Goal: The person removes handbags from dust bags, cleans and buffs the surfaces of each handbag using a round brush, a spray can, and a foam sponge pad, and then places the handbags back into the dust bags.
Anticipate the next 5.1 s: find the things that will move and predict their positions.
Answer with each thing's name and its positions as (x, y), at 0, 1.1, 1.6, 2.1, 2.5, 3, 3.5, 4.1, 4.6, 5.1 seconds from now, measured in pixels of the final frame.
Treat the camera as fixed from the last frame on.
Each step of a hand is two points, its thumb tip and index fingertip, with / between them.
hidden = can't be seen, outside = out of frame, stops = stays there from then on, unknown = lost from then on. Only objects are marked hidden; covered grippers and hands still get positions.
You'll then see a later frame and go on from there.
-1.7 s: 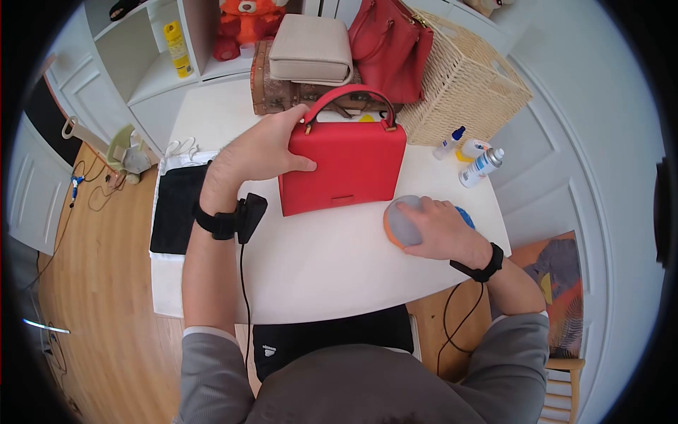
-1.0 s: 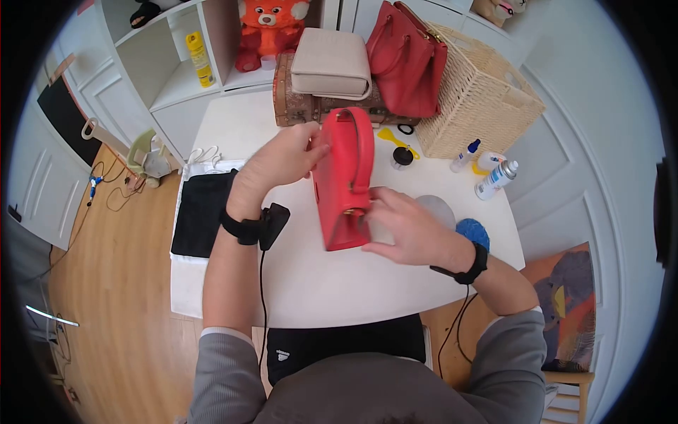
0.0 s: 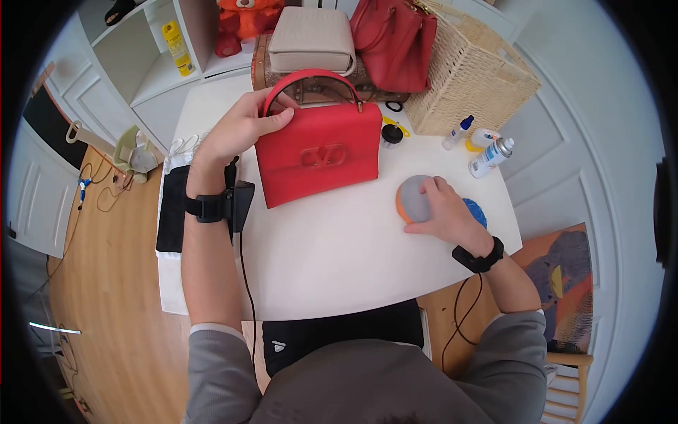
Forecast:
red top-handle handbag with V logo: (320, 151) (310, 142) (314, 146) (310, 147) (281, 170) (312, 141) (295, 155) (314, 149) (310, 155) (326, 156)
round gray and orange sponge pad: (418, 199) (323, 200) (315, 189) (415, 148) (293, 136) (286, 194) (316, 148) (380, 172) (341, 154) (392, 204)
left hand: (292, 109)/(295, 109) (291, 98)/(288, 105) (291, 135)/(291, 107) (295, 118)/(291, 107) (287, 93)/(294, 107) (281, 87)/(291, 106) (287, 85)/(299, 106) (293, 88)/(295, 105) (313, 120)/(298, 108) (313, 149)/(312, 113)
right hand: (411, 233)/(424, 189) (339, 233)/(320, 190) (328, 214)/(315, 171) (410, 168)/(416, 126) (308, 167)/(293, 121) (298, 219)/(288, 180) (330, 177)/(314, 135) (377, 196)/(368, 160) (346, 183)/(336, 139) (398, 236)/(382, 200)

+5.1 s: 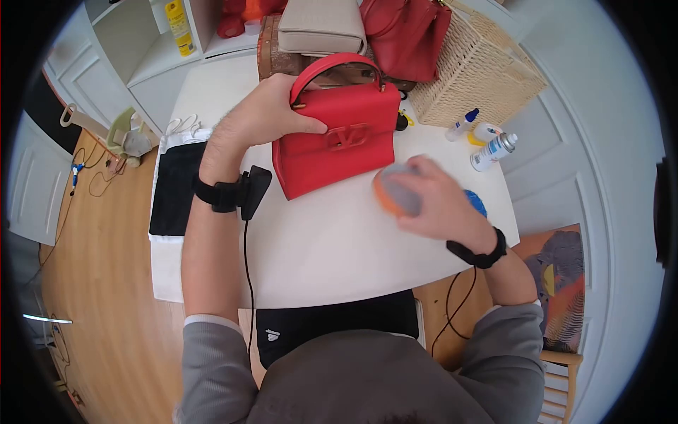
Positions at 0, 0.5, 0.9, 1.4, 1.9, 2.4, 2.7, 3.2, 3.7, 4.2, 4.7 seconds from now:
red top-handle handbag with V logo: (337, 136) (345, 130) (347, 110) (350, 105) (354, 109) (385, 115) stops
round gray and orange sponge pad: (398, 190) (423, 140) (431, 145) stops
black Celine dust bag: (176, 190) (176, 190) (176, 190) (176, 190) (176, 190) (214, 193) (223, 200) (426, 239) (400, 251) (321, 308) (462, 291)
left hand: (322, 129)/(321, 93) (324, 121)/(327, 94) (328, 103)/(318, 57) (310, 105)/(310, 65) (196, 142)/(205, 109) (191, 164)/(194, 146) (204, 178)/(197, 155) (242, 132)/(237, 90) (241, 216)/(252, 171) (152, 272)/(166, 235) (222, 239)/(253, 137)
right hand: (403, 223)/(388, 186) (420, 159)/(423, 130) (415, 123)/(424, 80) (386, 93)/(405, 48) (381, 101)/(398, 59) (390, 93)/(411, 50) (359, 116)/(363, 98) (325, 218)/(318, 163) (342, 188)/(337, 172) (301, 237)/(309, 239) (455, 216)/(433, 138)

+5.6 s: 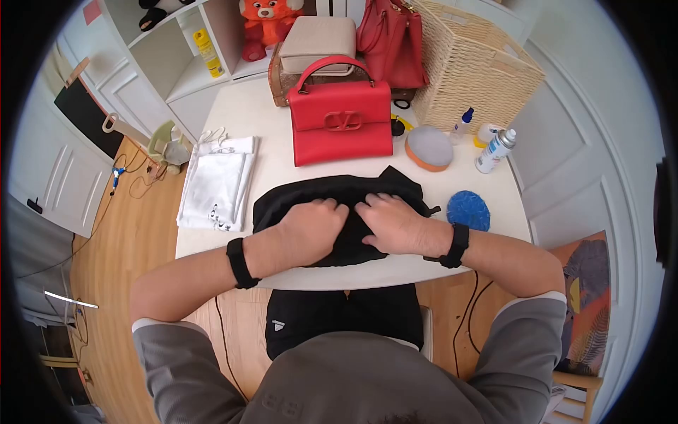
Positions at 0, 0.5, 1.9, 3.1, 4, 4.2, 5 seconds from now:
red top-handle handbag with V logo: (341, 121) (341, 121) (341, 121) (336, 121) (303, 141) (322, 172) (328, 196)
black Celine dust bag: (341, 217) (341, 221) (336, 212) (335, 209) (337, 233) (331, 238) (330, 236)
left hand: (325, 231)/(330, 223) (292, 245)/(288, 223) (279, 232)/(284, 209) (272, 220)/(278, 197) (272, 207)/(288, 177) (275, 217)/(287, 189) (249, 184)/(295, 131)
right hand: (369, 240)/(365, 215) (376, 221)/(380, 202) (391, 225)/(387, 213) (359, 116)/(357, 92) (381, 162)/(385, 118) (379, 200)/(381, 157) (351, 207)/(354, 173)

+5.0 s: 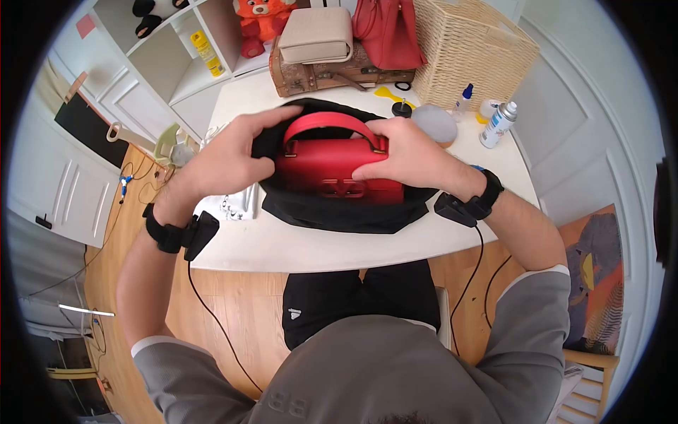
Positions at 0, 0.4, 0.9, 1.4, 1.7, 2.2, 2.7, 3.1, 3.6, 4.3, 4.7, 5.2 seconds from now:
black Celine dust bag: (341, 210) (346, 209) (339, 208) (334, 173) (336, 182) (333, 164) (334, 171) (332, 179) (339, 173) (335, 161) (336, 165) (326, 159)
left hand: (259, 164)/(300, 112) (297, 148)/(300, 134) (272, 129)/(283, 115) (192, 117)/(224, 74) (215, 104)/(226, 79) (153, 112)/(160, 108) (146, 93)/(153, 96) (161, 30)/(168, 40) (148, 96)/(153, 99) (260, 95)/(249, 77) (321, 162)/(327, 92) (306, 134)/(303, 131)
right hand: (360, 182)/(361, 150) (422, 176)/(425, 171) (405, 65)/(389, 59) (473, 89)/(443, 70) (460, 84)/(447, 81) (526, 110)/(530, 116) (548, 71)/(544, 92) (475, 43)/(493, 85) (497, 108)/(509, 133) (407, 110)/(412, 100) (358, 174)/(356, 130) (360, 161)/(342, 134)

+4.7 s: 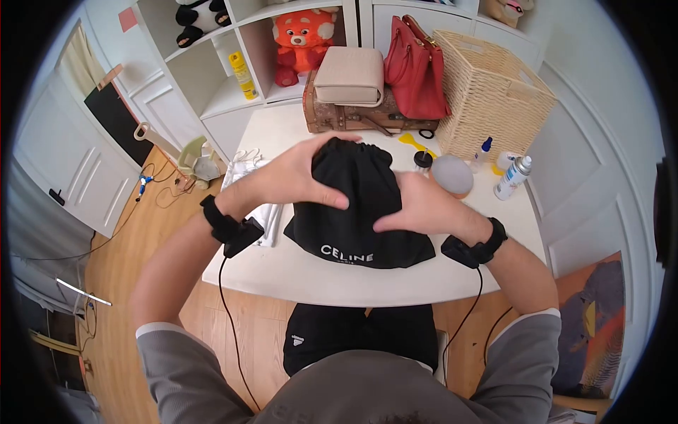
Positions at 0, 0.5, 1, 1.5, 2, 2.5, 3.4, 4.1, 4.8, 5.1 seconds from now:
black Celine dust bag: (357, 209) (350, 201) (230, 107) (273, 97) (273, 115) (274, 105) stops
left hand: (346, 208)/(358, 142) (334, 178)/(331, 174) (191, 84)/(192, 91) (244, 78)/(240, 85) (244, 119)/(253, 123) (237, 137)/(234, 136) (353, 210)/(354, 206) (351, 203)/(341, 206) stops
right hand: (377, 221)/(379, 179) (381, 210)/(367, 182) (380, 136)/(386, 110) (378, 147)/(382, 133) (369, 158)/(376, 153) (370, 165)/(375, 160) (398, 197)/(405, 201) (405, 198)/(410, 201) stops

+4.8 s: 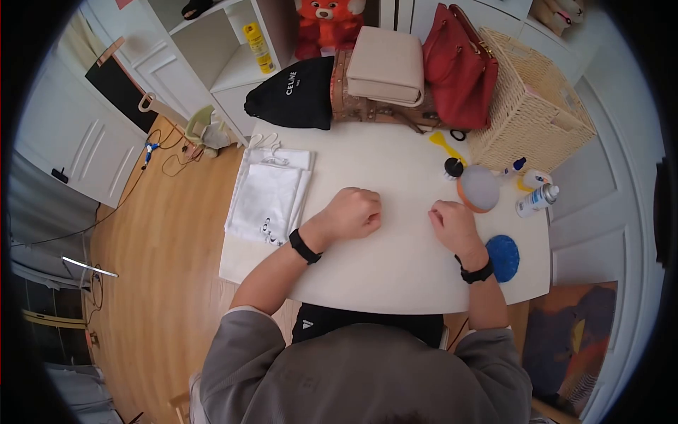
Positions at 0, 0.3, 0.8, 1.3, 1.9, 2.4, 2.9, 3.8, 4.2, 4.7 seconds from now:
beige rectangular handbag: (387, 66) (387, 66) (387, 66) (387, 66) (387, 65) (370, 68) (374, 203) (397, 216) (394, 206) (398, 208)
left hand: (372, 217)/(368, 216) (377, 217)/(369, 219) (365, 190)/(359, 185) (294, 192)/(276, 194) (355, 68)/(355, 84) (332, 76)/(337, 85) (313, 177)/(329, 185) (350, 261)/(360, 202) (349, 248)/(363, 199) (348, 206)/(346, 172)
right hand: (432, 214)/(436, 215) (433, 213)/(437, 214) (434, 214)/(439, 215) (433, 217)/(438, 217) (433, 218)/(436, 220) (438, 218)/(435, 214) (440, 221)/(446, 194) (436, 253)/(432, 232) (430, 250)/(427, 220) (535, 199)/(561, 180)

